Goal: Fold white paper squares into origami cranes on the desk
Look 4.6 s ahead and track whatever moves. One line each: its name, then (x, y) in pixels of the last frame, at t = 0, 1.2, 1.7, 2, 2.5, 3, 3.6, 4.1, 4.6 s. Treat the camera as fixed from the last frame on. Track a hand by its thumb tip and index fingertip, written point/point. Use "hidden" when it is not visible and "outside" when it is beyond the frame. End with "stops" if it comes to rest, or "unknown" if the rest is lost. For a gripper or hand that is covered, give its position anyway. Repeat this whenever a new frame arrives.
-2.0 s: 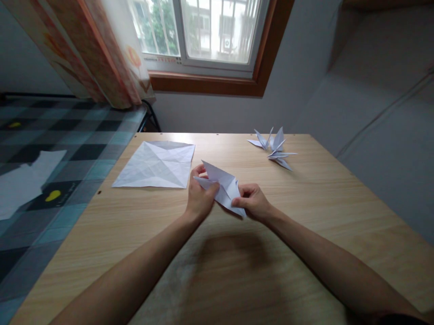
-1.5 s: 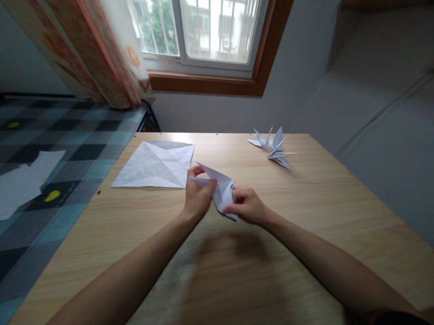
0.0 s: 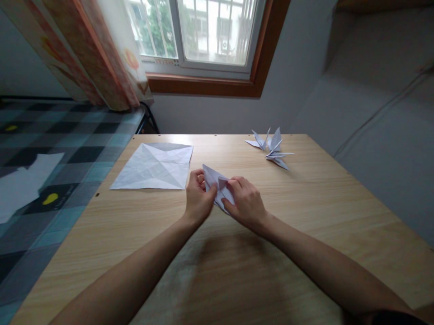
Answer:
white creased origami paper: (219, 187) (220, 171) (232, 173) (242, 184) (233, 171) (231, 195) (215, 190) (156, 166) (155, 164)
left hand: (217, 186)/(207, 174) (198, 170)/(187, 170) (206, 180)/(187, 160) (219, 201)/(230, 189) (215, 178)/(207, 180) (208, 186)/(200, 168) (194, 169)/(196, 165) (142, 156)/(125, 145) (182, 170)/(176, 159)
right hand: (225, 197)/(225, 188) (249, 175)/(251, 176) (261, 172)/(265, 169) (264, 171)/(263, 171) (269, 164)/(269, 165) (254, 173)/(254, 169) (246, 178)/(246, 168) (248, 176)/(249, 170) (262, 168)/(267, 162)

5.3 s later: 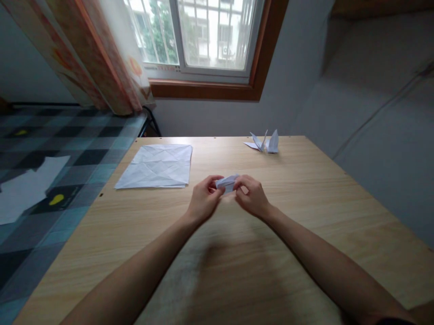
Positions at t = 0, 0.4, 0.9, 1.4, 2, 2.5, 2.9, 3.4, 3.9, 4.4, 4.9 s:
white origami crane paper: (228, 183) (228, 178) (233, 178) (227, 176) (227, 187) (225, 187) (224, 187) (219, 185) (220, 186) (211, 181) (221, 186)
left hand: (225, 190)/(223, 180) (223, 185)/(214, 185) (230, 192)/(227, 189) (223, 188)/(218, 181) (221, 188)/(224, 190) (226, 191)/(219, 176) (225, 191)/(227, 187) (224, 188)/(221, 186) (221, 184)/(208, 181) (212, 178)/(199, 176) (224, 186)/(216, 181)
right hand: (237, 188)/(235, 189) (228, 187)/(232, 184) (231, 187)/(231, 181) (228, 188)/(237, 178) (232, 187)/(229, 188) (229, 186)/(231, 185) (229, 186)/(230, 186) (222, 196)/(224, 191) (224, 193)/(229, 182) (225, 194)/(229, 183) (222, 192)/(226, 190)

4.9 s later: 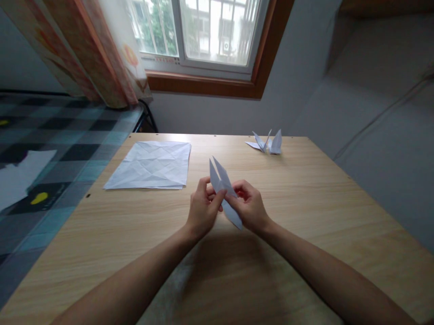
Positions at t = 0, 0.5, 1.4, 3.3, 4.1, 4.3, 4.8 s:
white origami crane paper: (225, 191) (224, 194) (225, 192) (225, 193) (224, 191) (228, 189) (232, 181)
right hand: (224, 196)/(228, 193) (227, 197)/(226, 197) (229, 197)/(224, 192) (230, 194)/(230, 193) (231, 192)/(240, 191) (235, 187)/(244, 186) (242, 181)/(252, 181)

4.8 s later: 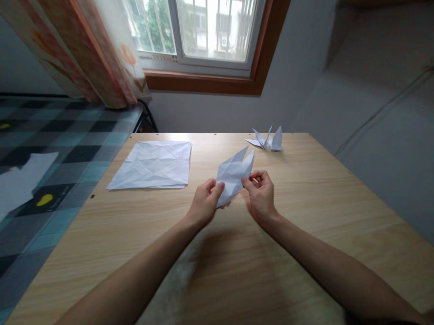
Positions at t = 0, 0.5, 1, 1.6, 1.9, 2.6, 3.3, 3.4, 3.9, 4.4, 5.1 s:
white origami crane paper: (233, 179) (238, 174) (236, 179) (226, 189) (223, 187) (226, 188) (230, 198) (232, 197) (230, 193) (231, 191) (229, 196)
left hand: (227, 183)/(226, 193) (231, 191)/(232, 203) (215, 180)/(224, 175) (225, 185)/(223, 188) (225, 185)/(217, 180) (225, 186)/(221, 174) (228, 189)/(222, 189) (224, 187)/(218, 186) (221, 183)/(221, 182) (229, 190)/(227, 190) (227, 189)/(219, 193)
right hand: (243, 178)/(253, 178) (249, 175)/(256, 175) (243, 177)/(255, 176) (232, 189)/(244, 175) (236, 185)/(237, 178) (237, 184)/(234, 185) (229, 192)/(238, 190) (230, 190)/(238, 188) (240, 184)/(235, 183) (231, 191)/(240, 180) (232, 196)/(234, 178)

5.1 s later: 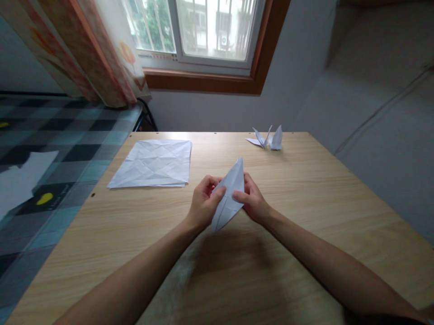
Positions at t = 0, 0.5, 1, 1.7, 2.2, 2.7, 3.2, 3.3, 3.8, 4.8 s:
white origami crane paper: (229, 194) (232, 184) (221, 182) (213, 182) (213, 179) (216, 179) (216, 178) (216, 178) (222, 180) (230, 174)
left hand: (227, 188)/(219, 192) (227, 187)/(217, 182) (217, 178)/(205, 181) (208, 178)/(195, 181) (211, 179)/(197, 181) (216, 185)/(201, 181) (217, 181)/(203, 176) (216, 180)/(202, 174) (211, 181)/(222, 183) (228, 186)/(218, 183)
right hand: (232, 195)/(234, 177) (233, 191)/(235, 180) (229, 199)/(234, 176) (225, 198)/(232, 193) (229, 195)/(232, 188) (223, 198)/(230, 186) (229, 190)/(231, 190) (229, 190)/(233, 188) (234, 184)/(237, 183) (247, 178)/(241, 177)

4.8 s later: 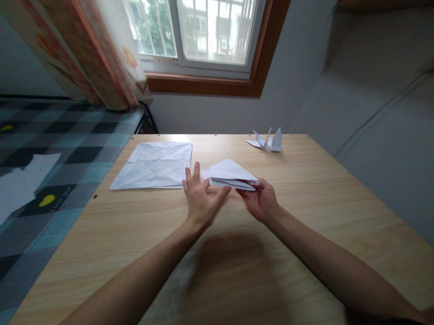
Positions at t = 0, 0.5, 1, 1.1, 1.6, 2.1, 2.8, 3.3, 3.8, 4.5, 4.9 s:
white origami crane paper: (231, 175) (236, 180) (237, 188) (237, 191) (228, 188) (227, 184) (219, 178) (219, 178) (222, 180) (231, 184) (234, 172)
left hand: (229, 188)/(219, 184) (225, 188)/(221, 177) (243, 208)/(227, 193) (243, 210)/(229, 192) (218, 187)/(214, 185) (216, 184)/(207, 176) (211, 180)/(201, 177) (206, 180)/(196, 175) (207, 182)/(201, 176) (217, 184)/(212, 189) (213, 186)/(211, 179)
right hand: (248, 179)/(241, 178) (236, 185)/(242, 186) unknown

